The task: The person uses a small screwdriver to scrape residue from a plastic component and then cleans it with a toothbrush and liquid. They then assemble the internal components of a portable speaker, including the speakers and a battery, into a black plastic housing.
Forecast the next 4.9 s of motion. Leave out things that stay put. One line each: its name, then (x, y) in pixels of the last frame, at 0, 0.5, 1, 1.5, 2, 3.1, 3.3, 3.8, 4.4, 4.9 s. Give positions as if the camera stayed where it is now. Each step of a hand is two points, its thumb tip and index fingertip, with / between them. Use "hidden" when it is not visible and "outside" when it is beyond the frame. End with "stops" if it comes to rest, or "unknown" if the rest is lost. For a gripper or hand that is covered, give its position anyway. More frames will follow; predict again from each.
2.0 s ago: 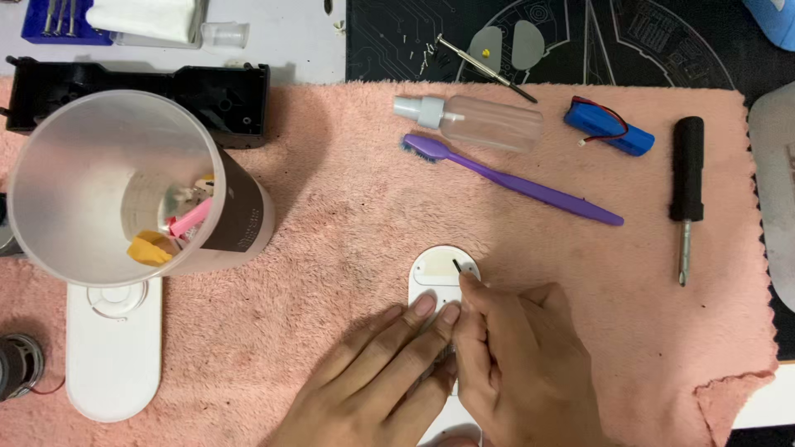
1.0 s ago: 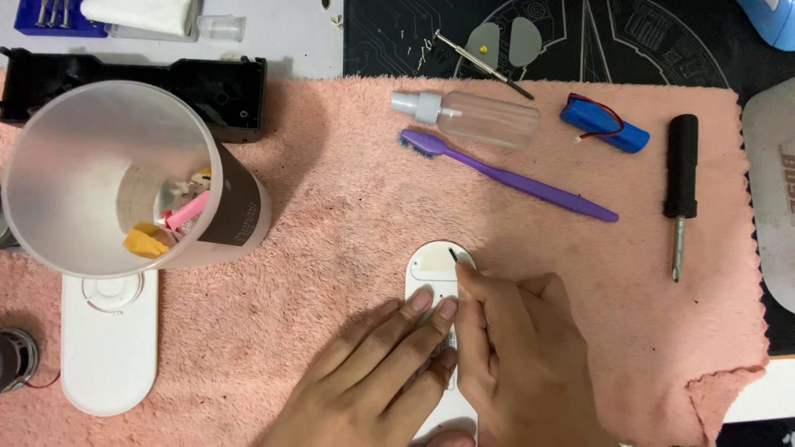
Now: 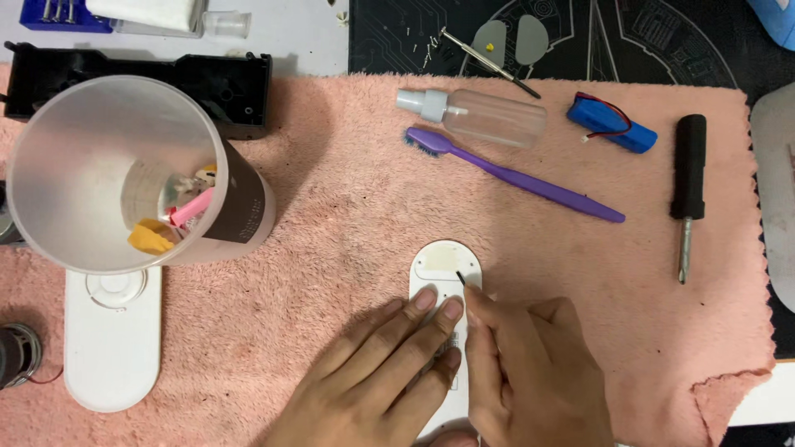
small metal precision screwdriver: (467, 288) (463, 276) (464, 281) (461, 268) (465, 278) (468, 282) (465, 268) (467, 276) (468, 270) (512, 303)
left hand: (485, 427)/(455, 355) (484, 432)/(454, 351) (484, 437)/(454, 353) (484, 435)/(452, 358) (481, 439)/(452, 356) (481, 436)/(451, 356) (481, 437)/(453, 356) (481, 442)/(455, 357) (485, 431)/(455, 356) (457, 354)/(454, 347)
right hand: (480, 318)/(470, 295) (472, 300)/(464, 280) (474, 309)/(467, 290) (468, 297)/(463, 276) (476, 305)/(468, 287) (479, 308)/(471, 293) (472, 292)/(468, 284) (477, 304)/(469, 289) (478, 297)/(474, 282) (491, 293)/(491, 275)

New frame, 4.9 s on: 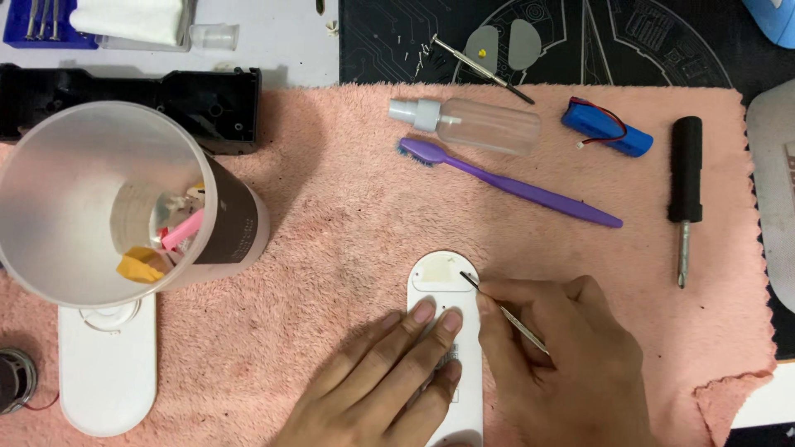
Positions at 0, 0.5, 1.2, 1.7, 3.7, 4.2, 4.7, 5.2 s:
small metal precision screwdriver: (509, 315) (511, 309) (515, 261) (513, 258) (471, 425) (531, 384) (516, 360) (508, 336)
white oval plastic base plate with label: (445, 363) (444, 364) (446, 362) (445, 363) (445, 380) stops
left hand: (454, 371)/(451, 363) (448, 366)/(449, 363) (449, 368)/(451, 367) (453, 363)/(446, 366) (226, 200)/(228, 230) (5, 232)/outside outside outside/(461, 366)
right hand: (488, 305)/(487, 288) (493, 299)/(484, 288) (496, 272)/(478, 264) (489, 269)/(469, 259) (479, 432)/(474, 417) (536, 399)/(516, 380) (524, 382)/(509, 350) (486, 328)/(482, 319)

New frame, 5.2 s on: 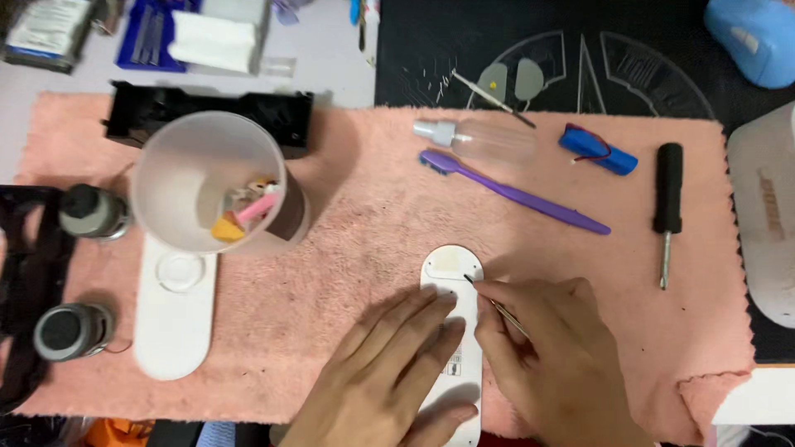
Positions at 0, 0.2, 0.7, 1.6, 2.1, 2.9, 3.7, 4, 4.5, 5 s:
small metal precision screwdriver: (501, 309) (479, 286) (472, 282) (470, 278) (467, 270) (490, 314) (484, 301) (492, 308) (493, 310) (485, 297)
left hand: (478, 405)/(460, 325) (474, 383)/(462, 321) (473, 373)/(463, 323) (479, 380)/(456, 343) (480, 382)/(462, 334) (485, 378)/(464, 325) (486, 380)/(457, 339) (483, 383)/(463, 333) (482, 381)/(463, 331) (481, 376)/(457, 340)
right hand: (484, 304)/(480, 293) (485, 295)/(484, 315) (468, 295)/(472, 314) (467, 300)/(465, 313) (466, 289)/(465, 298) (483, 299)/(482, 316) (476, 283)/(474, 299) (481, 297)/(478, 297) (489, 294)/(480, 315) (477, 279)/(477, 309)

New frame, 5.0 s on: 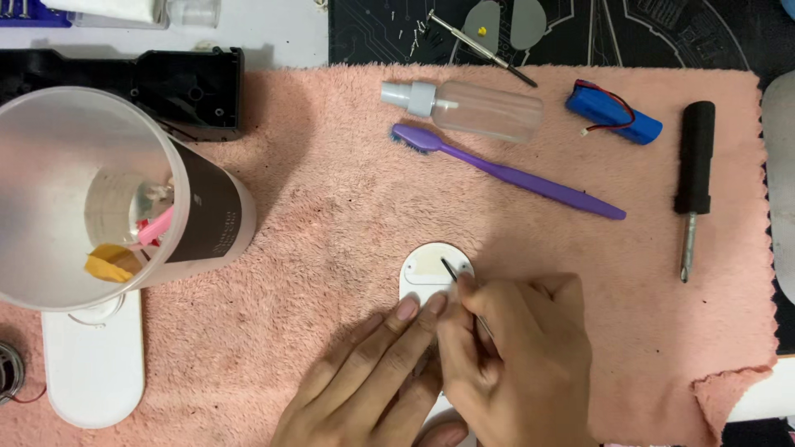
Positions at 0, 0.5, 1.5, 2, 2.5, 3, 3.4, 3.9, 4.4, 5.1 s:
small metal precision screwdriver: (473, 308) (471, 307) (461, 300) (462, 302) (476, 330) (465, 307) (464, 306) (465, 308) (454, 290) (471, 327)
left hand: (471, 417)/(441, 361) (429, 371)/(446, 353) (428, 389)/(443, 352) (422, 389)/(444, 349) (424, 388)/(448, 352) (423, 389)/(449, 351) (426, 389)/(444, 352) (422, 390)/(445, 349) (422, 386)/(442, 344) (416, 386)/(441, 347)
right hand: (463, 285)/(464, 324) (460, 282)/(460, 322) (465, 279)/(466, 340) (464, 284)/(467, 345) (480, 305)/(469, 341) (472, 290)/(466, 349) (469, 287)/(467, 349) (466, 289)/(464, 343) (459, 271)/(459, 339) (476, 308)/(458, 331)

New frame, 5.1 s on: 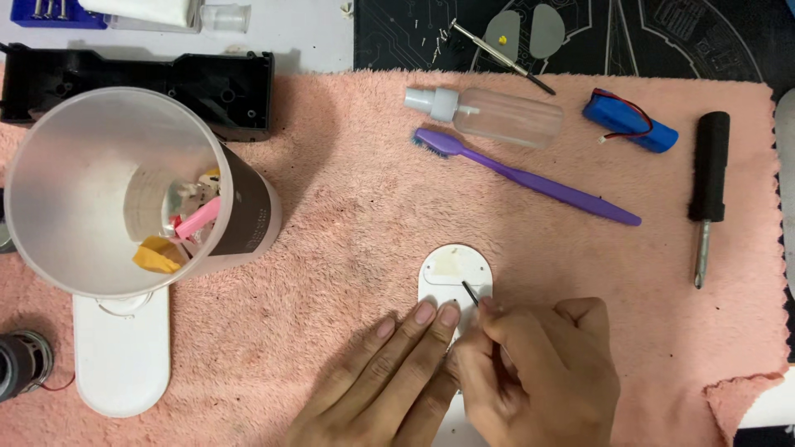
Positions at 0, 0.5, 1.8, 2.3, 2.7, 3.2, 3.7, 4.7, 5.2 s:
small metal precision screwdriver: (491, 327) (478, 307) (475, 302) (478, 297) (472, 290) (476, 298) (472, 288) (466, 279) (496, 324)
right hand: (495, 309)/(478, 330) (486, 291)/(480, 338) (484, 295)/(479, 344) (481, 290)/(482, 344) (481, 282)/(485, 349) (477, 288)/(480, 340) (473, 278)/(485, 347) (475, 273)/(477, 333) (477, 313)/(480, 307)

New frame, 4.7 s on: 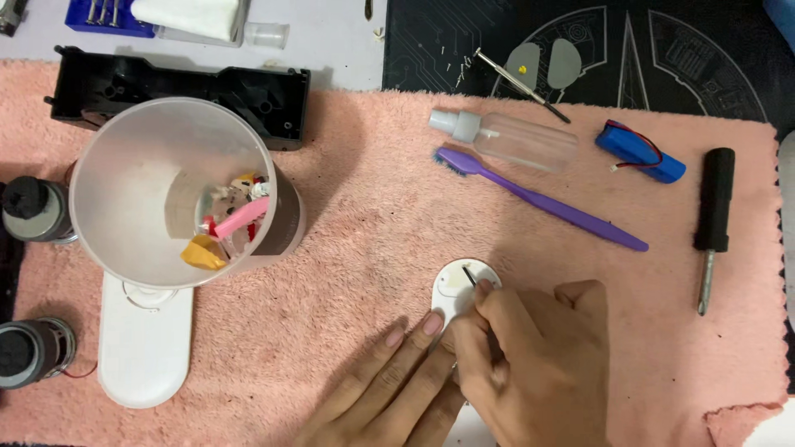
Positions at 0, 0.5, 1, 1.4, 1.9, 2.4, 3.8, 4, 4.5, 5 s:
small metal precision screwdriver: (481, 293) (505, 339) (499, 337) (489, 322) (482, 305) (487, 315) (483, 302) (479, 297) (502, 335) (498, 336)
left hand: (448, 395)/(469, 357) (461, 386)/(473, 350) (455, 397)/(468, 357) (453, 396)/(470, 359) (451, 399)/(472, 363) (452, 396)/(471, 363) (452, 391)/(475, 358) (451, 395)/(474, 358) (443, 389)/(473, 355) (451, 385)/(470, 360)
right hand: (489, 288)/(489, 345) (487, 327)/(490, 322) (491, 318)/(487, 346) (487, 313)/(488, 352) (482, 311)/(488, 355) (484, 313)/(489, 352) (482, 302)/(488, 343) (478, 297)/(485, 338) (479, 314)/(485, 318) (483, 310)/(482, 302)

